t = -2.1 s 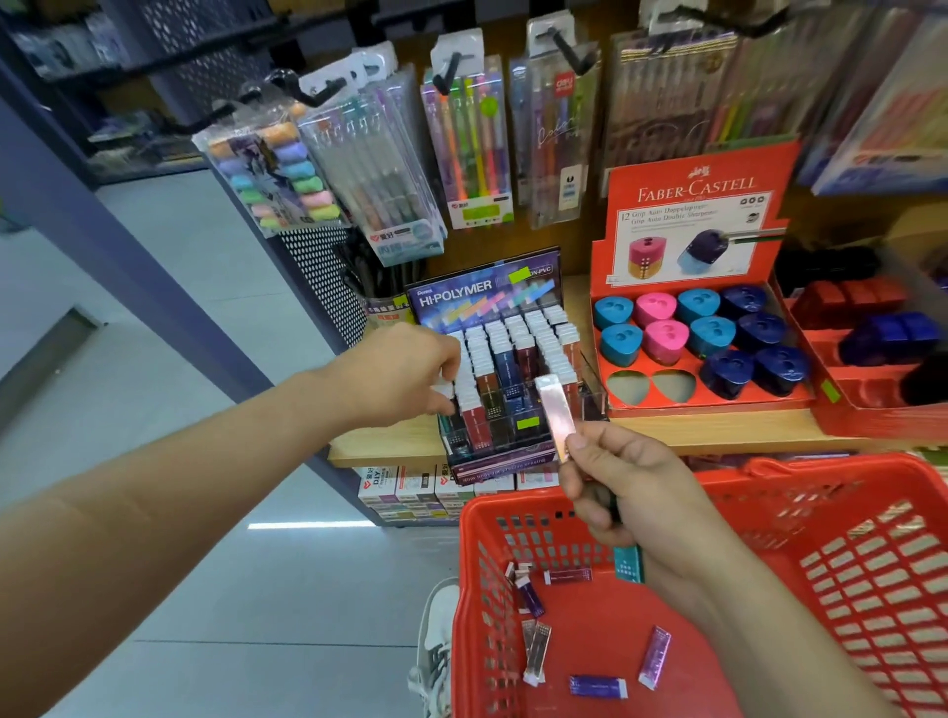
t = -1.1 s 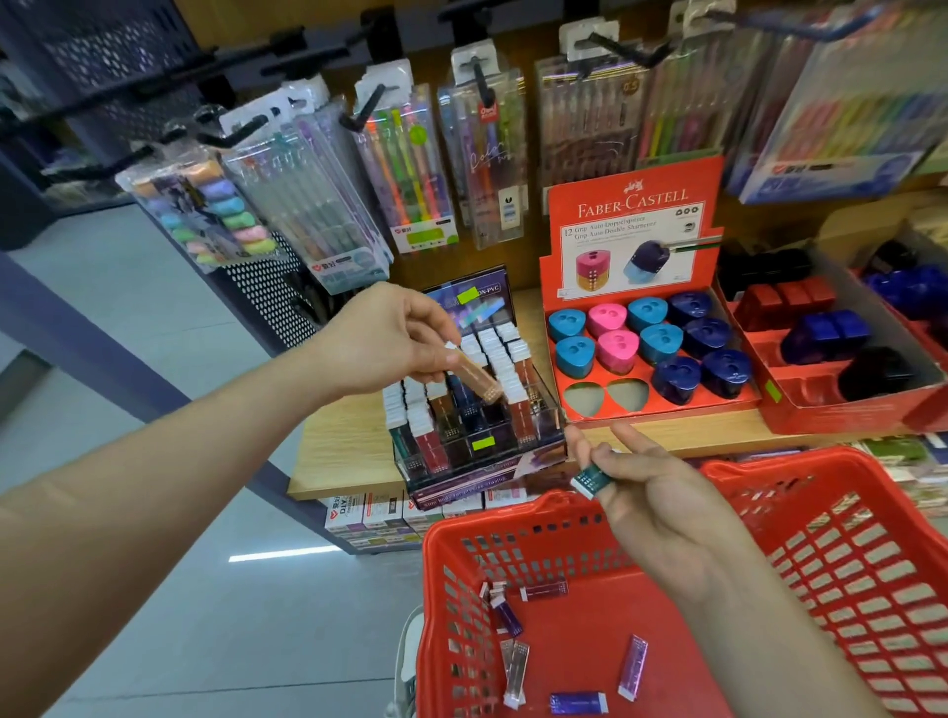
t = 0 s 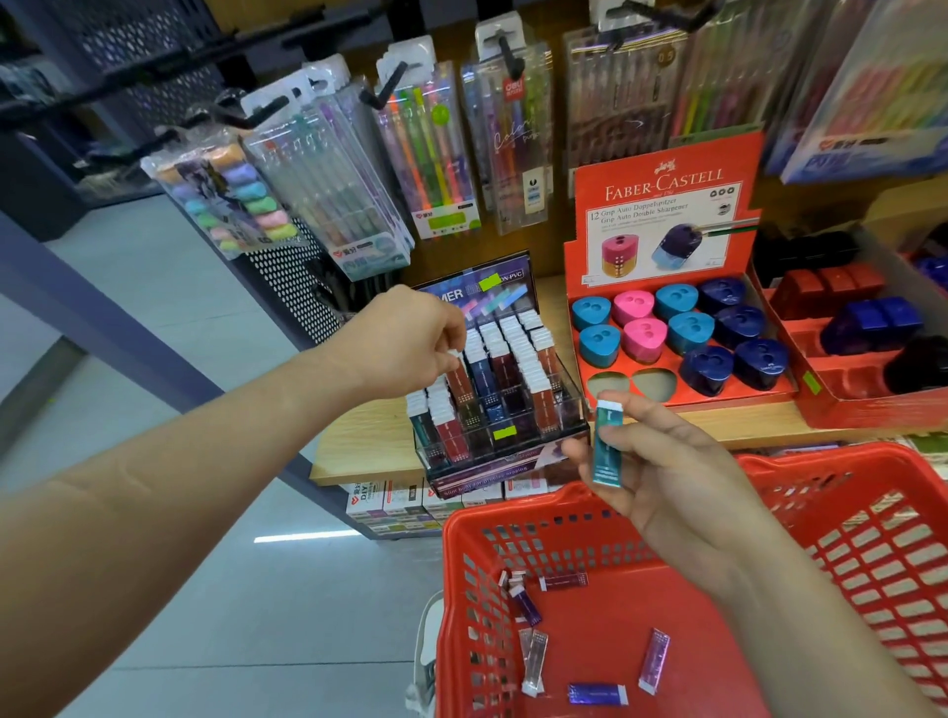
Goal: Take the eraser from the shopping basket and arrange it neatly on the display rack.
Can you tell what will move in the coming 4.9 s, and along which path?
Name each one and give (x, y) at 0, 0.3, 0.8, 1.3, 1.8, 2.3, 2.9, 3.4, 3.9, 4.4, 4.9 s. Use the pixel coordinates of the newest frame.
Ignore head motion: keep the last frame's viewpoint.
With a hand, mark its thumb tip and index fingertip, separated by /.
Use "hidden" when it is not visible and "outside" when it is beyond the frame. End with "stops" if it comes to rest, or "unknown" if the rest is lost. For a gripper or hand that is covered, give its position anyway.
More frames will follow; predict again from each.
brown slim case with white cap: (459, 379) (499, 397) (542, 428) (508, 443) (530, 432) (521, 434) (545, 402) (541, 383) (523, 348) (547, 340) (546, 334)
teal slim case with white cap: (607, 444) (572, 408) (559, 406) (510, 415) (407, 389) (406, 413) (420, 429) (427, 433) (427, 433) hidden hidden
left hand: (460, 360)/(457, 351) (482, 364)/(499, 373) (531, 404)/(524, 384) (504, 422)/(526, 384) (417, 382)/(426, 358) (423, 406)/(413, 388) (423, 429)/(427, 394) (523, 349)/(526, 354) (498, 319)/(504, 321) (554, 307)/(547, 311) (548, 302)/(547, 311)
right hand: (591, 428)/(586, 395) (583, 424)/(588, 396) (557, 416)/(568, 407) (503, 432)/(517, 413) (543, 438)/(533, 423) (540, 457)/(534, 430) (555, 448)/(567, 434) (553, 418)/(562, 407) (584, 410)/(579, 380) (580, 429)/(575, 384) (628, 433)/(613, 413)

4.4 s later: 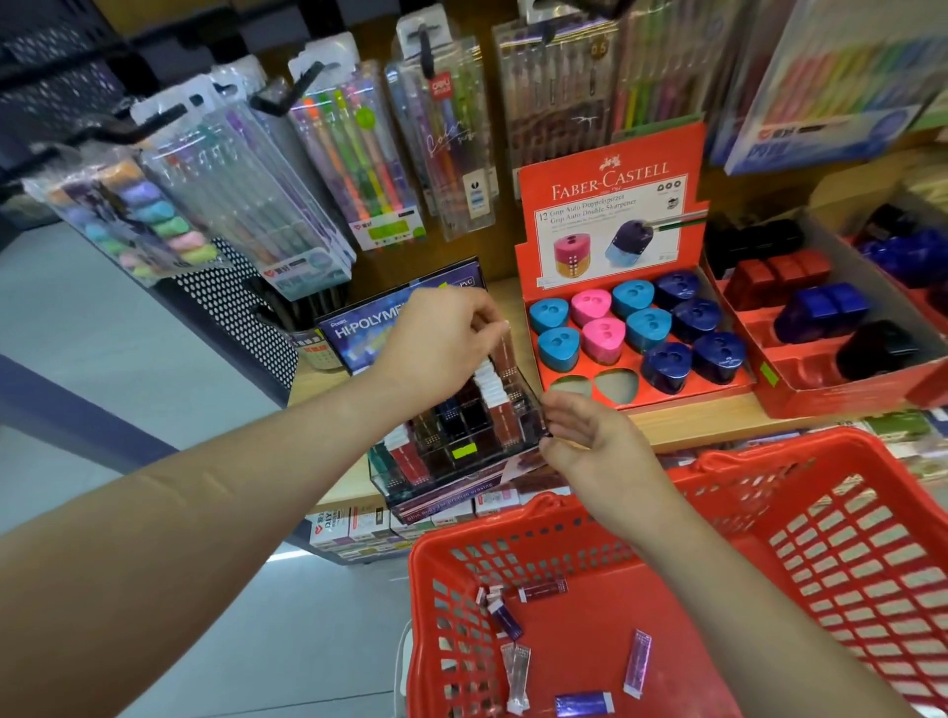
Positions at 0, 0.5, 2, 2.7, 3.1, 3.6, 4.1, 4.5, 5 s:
purple slim case with white cap: (505, 619) (505, 619) hidden (579, 636) (602, 627) (628, 590) (500, 434) (477, 309) hidden
brown slim case with white cap: hidden hidden hidden (596, 649) (632, 653) (682, 612) (579, 434) (598, 382) (602, 369)
pink slim case with white cap: hidden hidden hidden (638, 697) (658, 693) (709, 667) (596, 516) (612, 424) (637, 416)
teal slim case with white cap: hidden hidden hidden outside outside (719, 700) (664, 537) (630, 438) (649, 438)
left hand: (506, 315)/(500, 320) (500, 311)/(499, 320) (523, 635)/(512, 608) (601, 648)/(600, 639) (629, 635)/(636, 629) (594, 579)/(630, 565) (478, 421)/(480, 412) (452, 282)/(455, 281) (487, 311)/(487, 305)
right hand: (543, 441)/(535, 393) (590, 441)/(574, 423) outside/(661, 708) (628, 689)/(610, 656) (619, 620)/(603, 623) (622, 554)/(614, 559) (514, 421)/(546, 426) (573, 377)/(559, 359) (593, 355)/(572, 356)

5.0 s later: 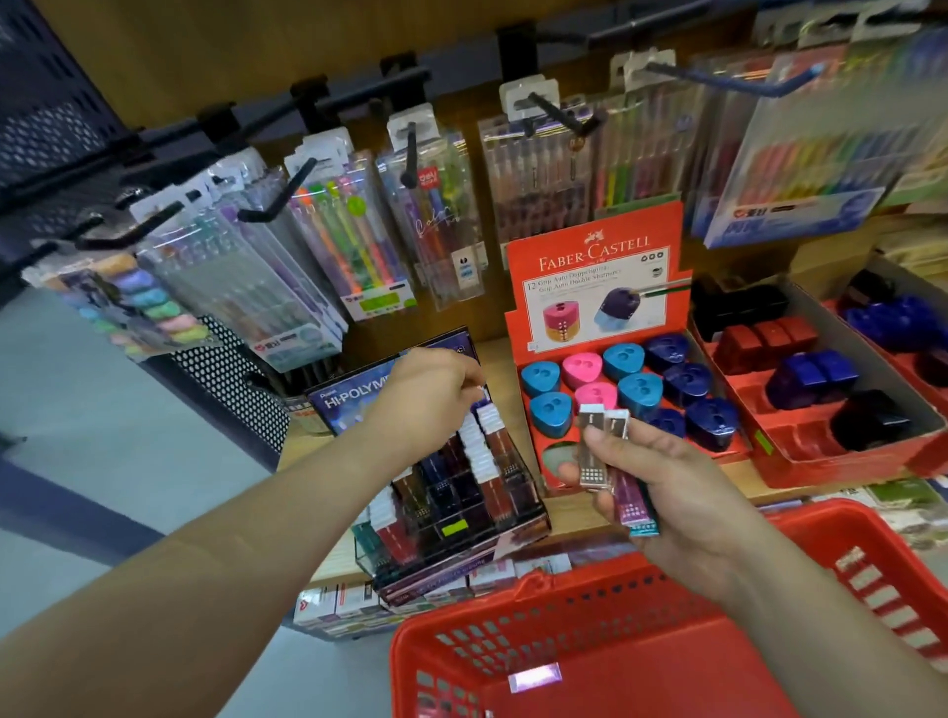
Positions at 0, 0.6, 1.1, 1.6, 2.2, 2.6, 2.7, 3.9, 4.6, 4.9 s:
brown slim case with white cap: (592, 446) (574, 451) (504, 402) (497, 431) (508, 454) hidden hidden hidden hidden hidden
brown slim case with white cap: (615, 432) (616, 457) (610, 450) (600, 447) (575, 438) (559, 448) (560, 452) (509, 459) hidden hidden
pink slim case with white cap: (630, 496) (629, 515) (627, 494) (645, 510) (636, 507) (632, 517) (628, 515) (595, 452) (564, 441) (507, 429)
teal slim case with white cap: (643, 521) (644, 531) (650, 510) (664, 541) (653, 547) (648, 554) (641, 551) (649, 517) (633, 468) (585, 484)
teal slim case with white cap: hidden hidden hidden hidden hidden hidden hidden (661, 541) (652, 546) (600, 516)
left hand: (478, 380)/(478, 373) (498, 369)/(511, 367) (497, 374)/(501, 370) (501, 401)/(491, 401) (505, 417)/(502, 413) (569, 403)/(560, 415) (554, 430)/(548, 414) (515, 424)/(516, 415) (552, 396)/(548, 401) (486, 397)/(488, 392)
right hand: (582, 433)/(562, 430) (572, 459)/(562, 441) (599, 452)/(577, 427) (593, 456)/(585, 454) (575, 471)/(571, 451) (563, 474)/(563, 453) (563, 469)/(559, 443) (595, 466)/(578, 453) (567, 461)/(574, 445) (543, 464)/(536, 411)

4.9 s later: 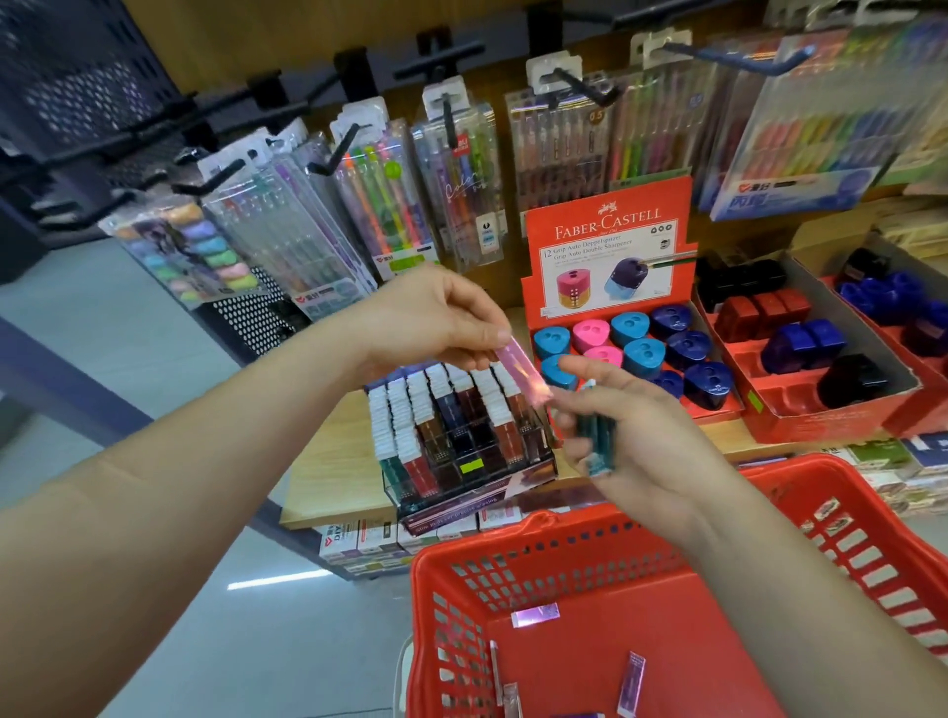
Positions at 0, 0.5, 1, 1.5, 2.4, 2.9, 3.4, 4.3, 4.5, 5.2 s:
pink slim case with white cap: (523, 372) (437, 390) (463, 397) (471, 407) hidden hidden hidden hidden hidden hidden
teal slim case with white cap: (590, 422) (535, 409) (544, 398) (540, 396) (481, 374) (450, 411) (462, 430) (478, 435) hidden hidden
teal slim case with white cap: (601, 449) (602, 487) (611, 480) (611, 479) (583, 426) (569, 427) (554, 408) (461, 387) (455, 414) (479, 432)
left hand: (505, 343)/(507, 339) (432, 360)/(427, 359) (461, 369)/(454, 369) (465, 385)/(463, 374) (470, 340)/(468, 342) (445, 377)/(437, 380) (476, 397)/(464, 395) (457, 358)/(453, 360) (457, 389)/(450, 391) (488, 410)/(473, 393)
right hand: (553, 403)/(549, 359) (541, 409)/(538, 415) (559, 419)/(557, 419) (556, 421)/(554, 420) (569, 421)/(548, 407) (566, 426)/(544, 422) (573, 426)/(564, 423) (567, 427)/(550, 417) (576, 441)/(560, 423) (601, 488)/(582, 482)

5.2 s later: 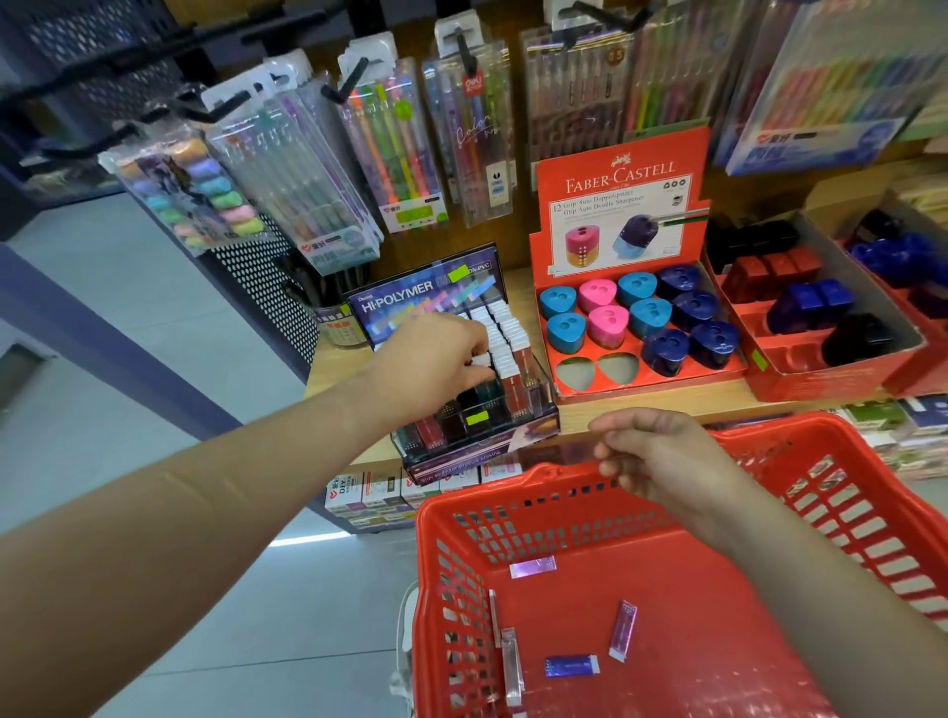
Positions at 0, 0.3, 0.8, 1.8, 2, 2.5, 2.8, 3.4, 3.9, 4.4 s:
teal slim case with white cap: (486, 385) (487, 383) (487, 383) (487, 383) (487, 383) (487, 383) (478, 373) (456, 349) (383, 407) (398, 434)
purple slim case with white cap: (572, 665) (572, 665) (572, 665) (560, 578) (574, 593) (660, 564) (635, 478) (564, 455) (511, 477) (481, 449)
pink slim case with white cap: (532, 565) (532, 565) (532, 565) hidden hidden (665, 597) (648, 521) (587, 481) (537, 510) (524, 479)
pink slim case with white cap: (622, 629) (622, 629) (622, 629) (636, 631) (629, 642) (651, 609) (637, 543) (595, 512) (550, 536) (542, 526)
left hand: (496, 363)/(480, 347) (462, 281)/(479, 291) (556, 644)/(544, 624) (554, 594)/(540, 576) (568, 608)/(561, 605) (633, 552)/(651, 558) (514, 361)/(540, 365) (454, 329)/(442, 326) (372, 385)/(368, 374) (396, 419)/(389, 406)
right hand: (606, 440)/(587, 433) (665, 489)/(650, 485) (694, 649)/(656, 613) (623, 620)/(610, 610) (592, 598)/(590, 605) (631, 543)/(625, 533) (616, 459)/(595, 444) (556, 440)/(534, 430) (502, 466)/(487, 447) (478, 471)/(473, 453)

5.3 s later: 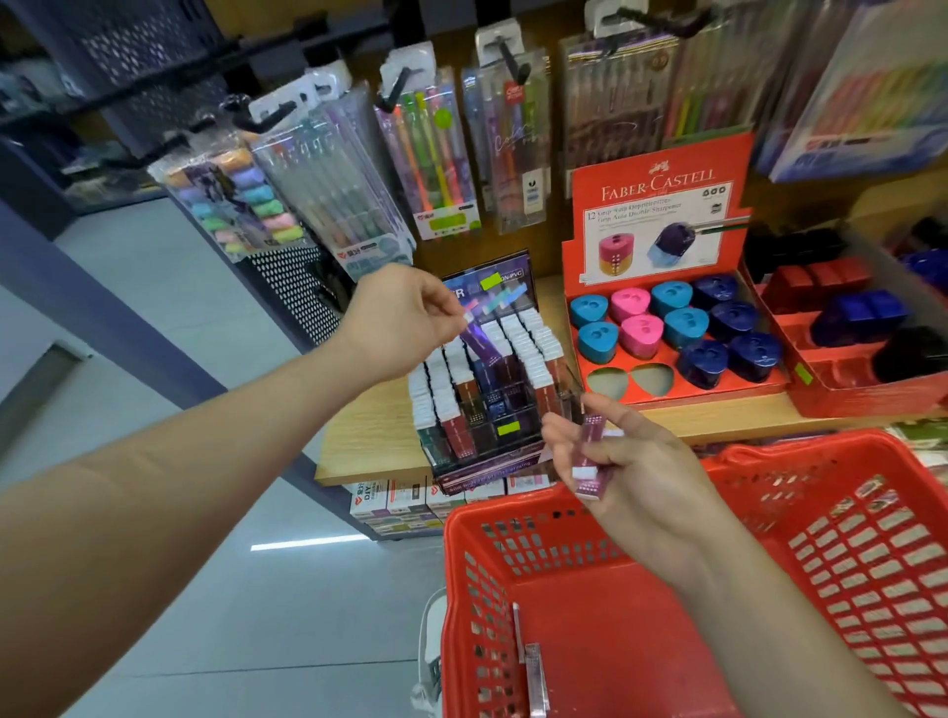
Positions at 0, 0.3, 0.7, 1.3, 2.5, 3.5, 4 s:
purple slim case with white cap: (480, 342) (480, 354) (484, 353) (505, 373) hidden (520, 384) (520, 384)
pink slim case with white cap: (588, 446) (610, 412) (608, 412) (593, 404) (575, 424) (504, 321) (500, 311)
pink slim case with white cap: (591, 486) (634, 482) (640, 493) (639, 500) (640, 445) (600, 400) (614, 398)
left hand: (466, 317)/(460, 322) (474, 324)/(471, 326) (471, 327)/(472, 324) (494, 344)/(496, 345) (556, 378)/(561, 384) (482, 301)/(479, 300) (475, 293)/(478, 291)
right hand: (571, 450)/(567, 395) (599, 421)/(583, 406) (597, 415)/(596, 427) (588, 437)/(591, 435) (571, 405)/(572, 407) (604, 402)/(597, 409) (614, 420)/(612, 413)

